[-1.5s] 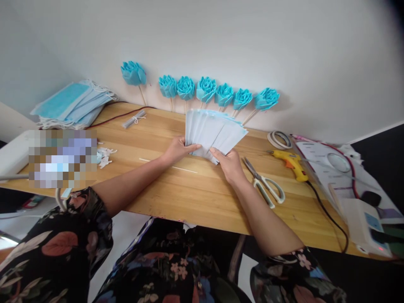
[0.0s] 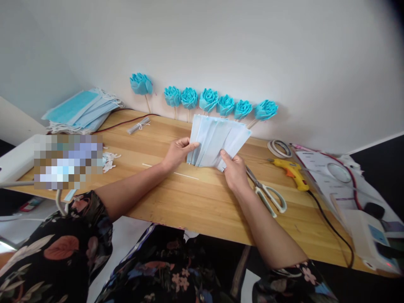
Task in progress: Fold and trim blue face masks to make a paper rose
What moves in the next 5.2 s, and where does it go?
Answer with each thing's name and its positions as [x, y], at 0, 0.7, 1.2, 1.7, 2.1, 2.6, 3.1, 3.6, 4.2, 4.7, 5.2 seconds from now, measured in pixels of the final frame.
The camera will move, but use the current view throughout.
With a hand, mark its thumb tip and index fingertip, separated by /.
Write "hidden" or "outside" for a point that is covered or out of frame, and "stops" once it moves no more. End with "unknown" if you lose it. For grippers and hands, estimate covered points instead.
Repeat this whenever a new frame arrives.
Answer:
left hand: [200, 143]/[194, 149] [204, 149]/[200, 149] [199, 141]/[199, 148] [199, 141]/[198, 149] [200, 142]/[197, 147] [198, 140]/[196, 143] [196, 138]/[199, 149] [200, 142]/[204, 147] [205, 151]/[202, 150] stops

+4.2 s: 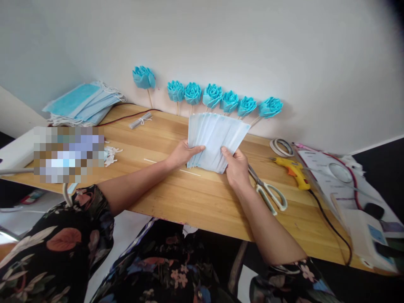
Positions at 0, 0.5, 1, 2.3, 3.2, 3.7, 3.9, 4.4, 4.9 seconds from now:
fanned bunch of pale blue face masks: [214, 141] [214, 141] [215, 141] [224, 138] [218, 143] [218, 143] [218, 142] [220, 138] [215, 137]
right hand: [222, 148]/[222, 146] [221, 147]/[222, 145] [220, 149]/[225, 141] [230, 147]/[230, 144] [222, 148]/[223, 144] [222, 148]/[222, 144] [221, 148]/[223, 143] [220, 149]/[221, 147] [214, 152]/[213, 148]

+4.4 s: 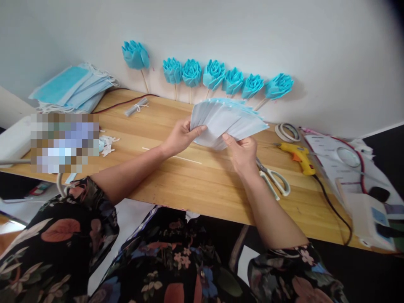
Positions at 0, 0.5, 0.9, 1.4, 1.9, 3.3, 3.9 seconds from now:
fanned bunch of pale blue face masks: [222, 123] [217, 122] [211, 127] [212, 121] [214, 124] [215, 136] [213, 139]
left hand: [209, 128]/[204, 129] [208, 135]/[203, 136] [209, 135]/[204, 134] [205, 133]/[198, 133] [204, 132]/[198, 130] [210, 135]/[203, 137] [210, 135]/[204, 135]
right hand: [222, 135]/[223, 133] [216, 138]/[214, 135] [216, 137]/[215, 140] [218, 136]/[216, 139] [220, 135]/[220, 142] [220, 138]/[215, 141] [220, 138]/[214, 141]

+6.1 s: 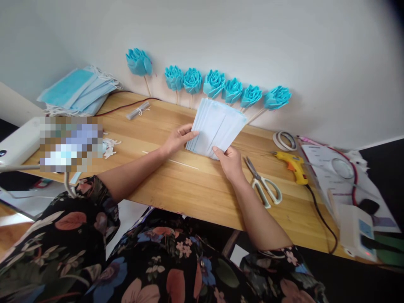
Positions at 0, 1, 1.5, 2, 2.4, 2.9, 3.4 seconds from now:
left hand: [200, 133]/[201, 131] [197, 126]/[201, 128] [200, 130]/[202, 136] [199, 130]/[205, 134] [198, 130]/[205, 133] [204, 141]/[204, 137] [204, 142]/[199, 142]
right hand: [213, 148]/[214, 153] [214, 146]/[214, 149] [213, 147]/[213, 149] [213, 146]/[214, 149] [214, 145]/[213, 147] [215, 144]/[214, 143] [212, 147]/[213, 143]

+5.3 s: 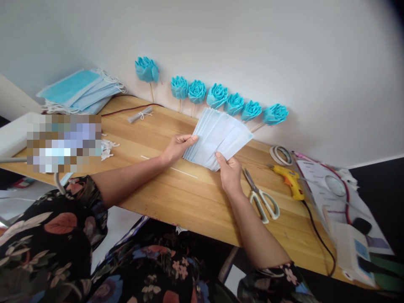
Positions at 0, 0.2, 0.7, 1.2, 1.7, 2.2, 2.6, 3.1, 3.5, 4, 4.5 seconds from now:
left hand: [200, 137]/[195, 148] [200, 138]/[194, 148] [201, 137]/[194, 147] [201, 136]/[195, 145] [197, 133]/[194, 142] [200, 136]/[201, 134] [200, 136]/[203, 143] [199, 135]/[204, 140] [199, 136]/[205, 140] [199, 136]/[208, 141] [202, 142]/[209, 144]
right hand: [217, 153]/[214, 158] [217, 153]/[215, 159] [218, 153]/[214, 156] [217, 153]/[213, 154] [217, 152]/[214, 153] [217, 152]/[213, 153] [215, 153]/[213, 152] [217, 152]/[213, 154] [216, 152]/[214, 151] stops

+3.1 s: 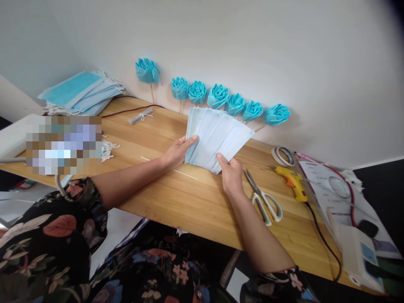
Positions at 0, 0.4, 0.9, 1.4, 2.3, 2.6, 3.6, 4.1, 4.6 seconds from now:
left hand: [200, 136]/[205, 140] [200, 136]/[205, 141] [200, 137]/[208, 142] [203, 143]/[210, 145] [202, 139]/[204, 135] [202, 139]/[198, 143] [206, 144]/[201, 147] [206, 144]/[202, 146] [208, 153]/[200, 153]

